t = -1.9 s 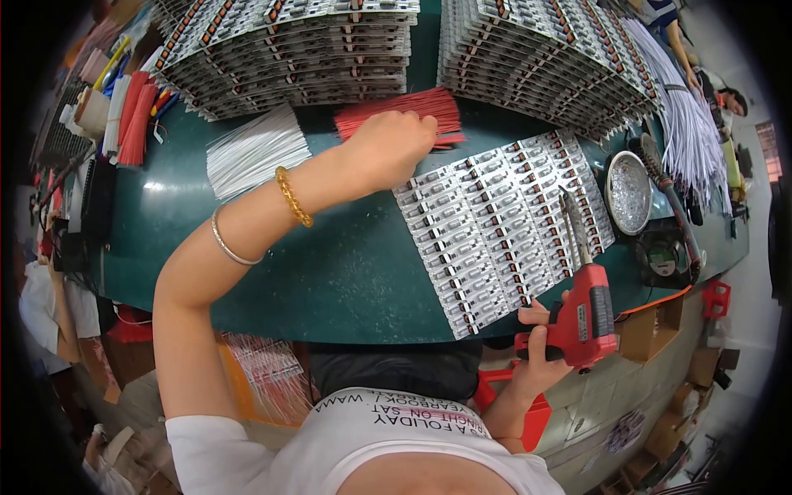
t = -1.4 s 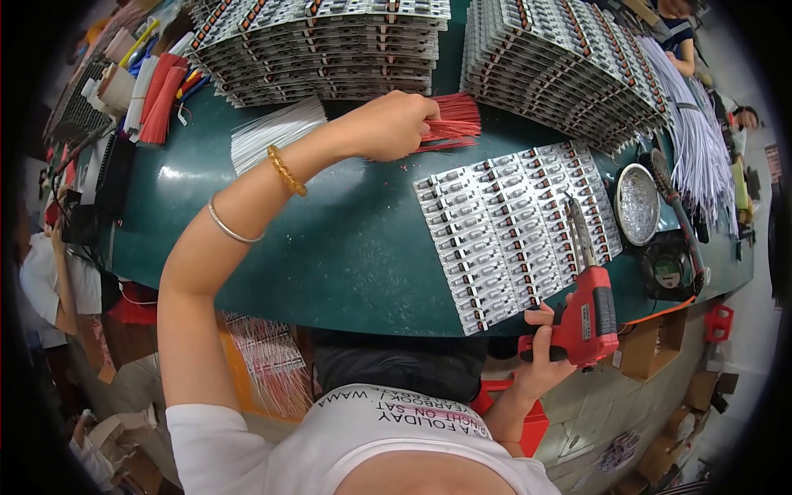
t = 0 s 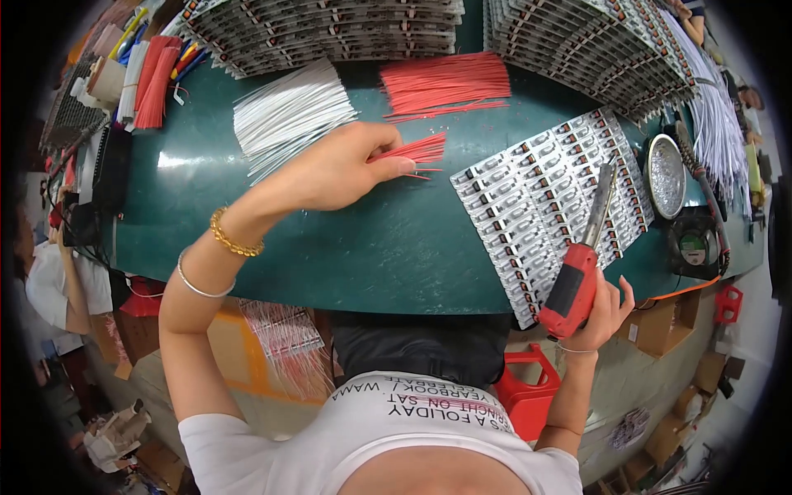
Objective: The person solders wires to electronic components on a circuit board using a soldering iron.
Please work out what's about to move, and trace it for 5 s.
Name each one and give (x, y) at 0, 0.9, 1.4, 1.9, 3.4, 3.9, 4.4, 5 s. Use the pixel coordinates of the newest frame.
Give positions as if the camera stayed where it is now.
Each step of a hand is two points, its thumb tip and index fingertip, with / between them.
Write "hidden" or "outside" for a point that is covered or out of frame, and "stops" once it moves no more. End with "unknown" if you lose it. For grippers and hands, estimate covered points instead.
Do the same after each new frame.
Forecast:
red soldering gun: (573, 282) (620, 311) (575, 339) (565, 323) (556, 326) (567, 331) (576, 341) (567, 338)
bunch of red wires: (406, 152) (431, 111) (412, 196) (414, 200) (426, 201) (425, 196) (415, 217) (424, 218)
left hand: (404, 166)/(385, 170) (439, 107)/(438, 107) (433, 197)/(413, 200) (437, 195)/(416, 199) (433, 201)/(418, 204) (431, 196)/(418, 198) (440, 212)/(425, 213) (438, 214)/(425, 216)
right hand: (563, 295)/(599, 269) (588, 309)/(612, 299) (537, 387)/(549, 310) (547, 382)/(524, 317) (526, 374)/(518, 325) (541, 385)/(530, 315) (554, 396)/(536, 321) (540, 392)/(524, 336)

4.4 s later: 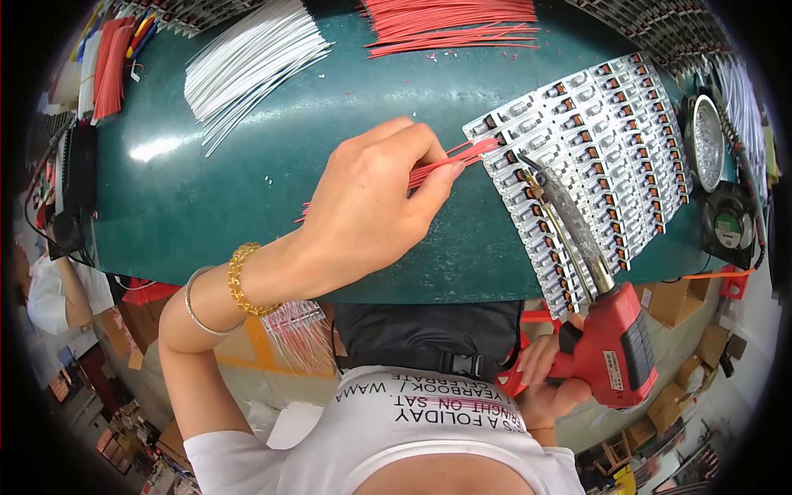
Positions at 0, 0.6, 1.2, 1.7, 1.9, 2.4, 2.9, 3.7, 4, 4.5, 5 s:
red soldering gun: (614, 334) (604, 330) (611, 336) (610, 345) (610, 345) (607, 344) (622, 353) (610, 363) (609, 356) (618, 359) (606, 369)
bunch of red wires: (418, 174) (431, 176) (429, 170) (438, 181) (443, 184) (447, 183) (437, 204) (452, 212) (452, 214) (422, 218) (466, 219)
left hand: (452, 167)/(431, 169) (449, 169)/(431, 172) (455, 166)/(441, 163) (464, 180)/(447, 177) (464, 182)/(448, 179) (458, 183)/(447, 181) (445, 199)/(442, 201) (468, 211)/(456, 212) (465, 212)/(454, 212) (455, 206)/(443, 205) (485, 212)/(475, 211)
right hand: (586, 403)/(567, 303) (570, 398)/(551, 319) (574, 401)/(564, 309) (578, 411)/(566, 314) (578, 407)/(560, 326) (576, 409)/(565, 318) (594, 410)/(582, 322) (579, 416)/(571, 334) (573, 407)/(570, 328) (590, 412)/(578, 325) (579, 425)/(565, 348)

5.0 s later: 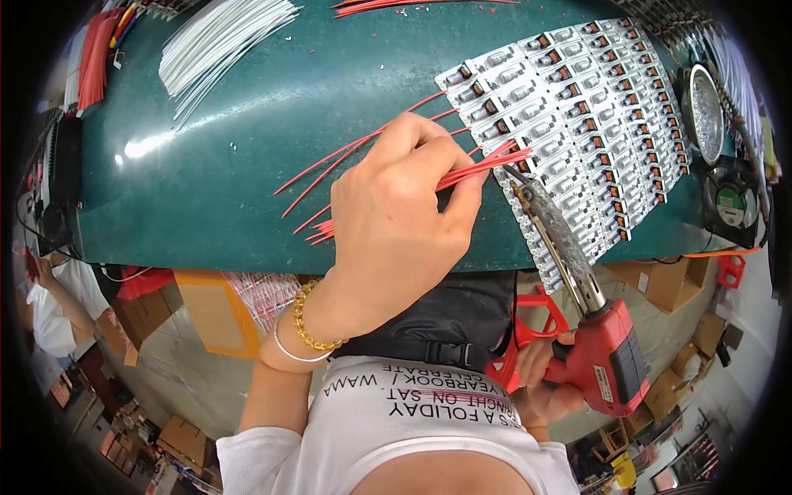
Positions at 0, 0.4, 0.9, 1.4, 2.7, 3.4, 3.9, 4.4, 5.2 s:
red soldering gun: (606, 350) (611, 354) (624, 353) (609, 352) (602, 358) (600, 365) (598, 361) (599, 372) hidden
bunch of red wires: (443, 182) (447, 182) (423, 206) (431, 208) (438, 207) (443, 227) (440, 228) (452, 228) (462, 228)
left hand: (464, 174)/(453, 173) (465, 176)/(454, 169) (453, 190)/(458, 175) (458, 195)/(446, 197) (451, 201)/(448, 198) (462, 218)/(462, 214) (465, 217)/(460, 216) (471, 228)/(470, 225) (478, 225)/(473, 220)
right hand: (578, 412)/(561, 328) (576, 411)/(570, 323) (596, 406)/(589, 317) (582, 420)/(571, 330) (571, 411)/(562, 325) (574, 422)/(566, 339) (556, 394)/(563, 340) (558, 416)/(567, 344) unknown

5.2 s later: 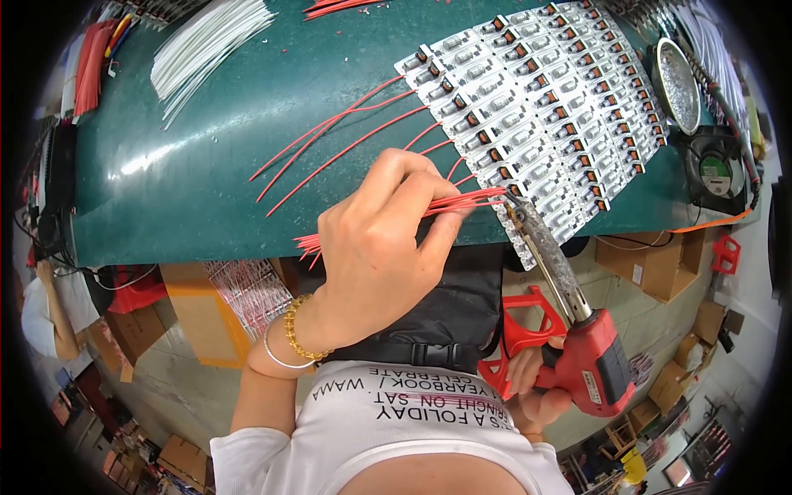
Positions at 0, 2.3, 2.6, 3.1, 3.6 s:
bunch of red wires: (431, 208) (441, 233) (430, 228) (454, 255) (455, 255)
left hand: (448, 204)/(440, 198) (455, 214)/(443, 227) (455, 220)/(439, 228) (474, 241)/(460, 257) (470, 239)/(460, 253)

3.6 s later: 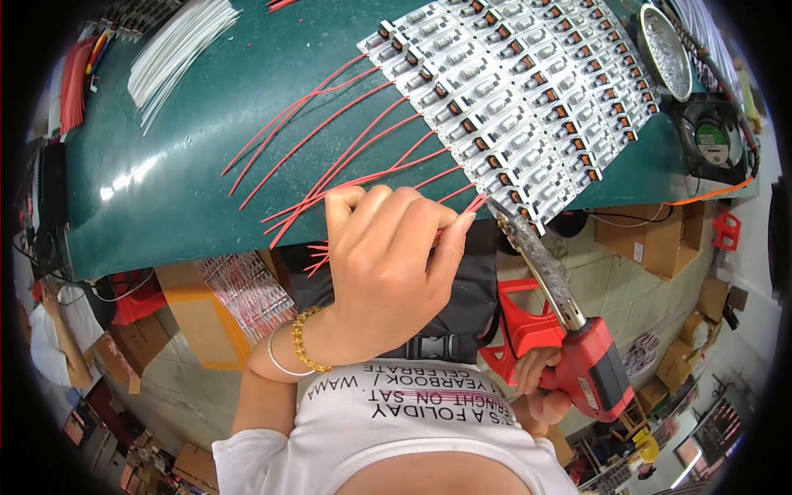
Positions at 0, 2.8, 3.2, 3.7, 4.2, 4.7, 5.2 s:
bunch of red wires: (437, 235) (453, 255) (453, 253) (437, 248) (409, 219) (378, 188) (378, 188)
left hand: (452, 217)/(442, 233) (470, 247)/(463, 255) (470, 246)/(463, 249) (481, 261)/(476, 263) unknown

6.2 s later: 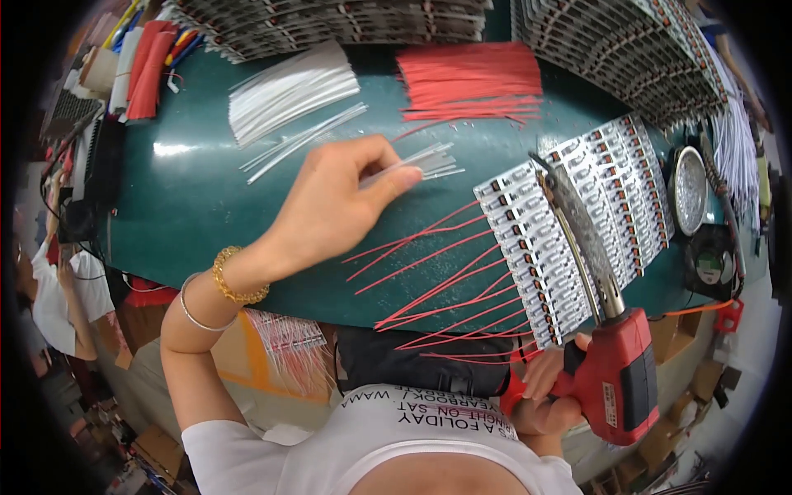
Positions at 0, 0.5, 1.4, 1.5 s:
red soldering gun: (616, 366) (594, 342) stops
bunch of white wires: (394, 171) (407, 210) stops
left hand: (412, 175)/(392, 179) (435, 207)/(420, 206) stops
right hand: (577, 416)/(580, 323) (566, 401)/(545, 333) (550, 397)/(540, 332) (551, 404)/(546, 334)

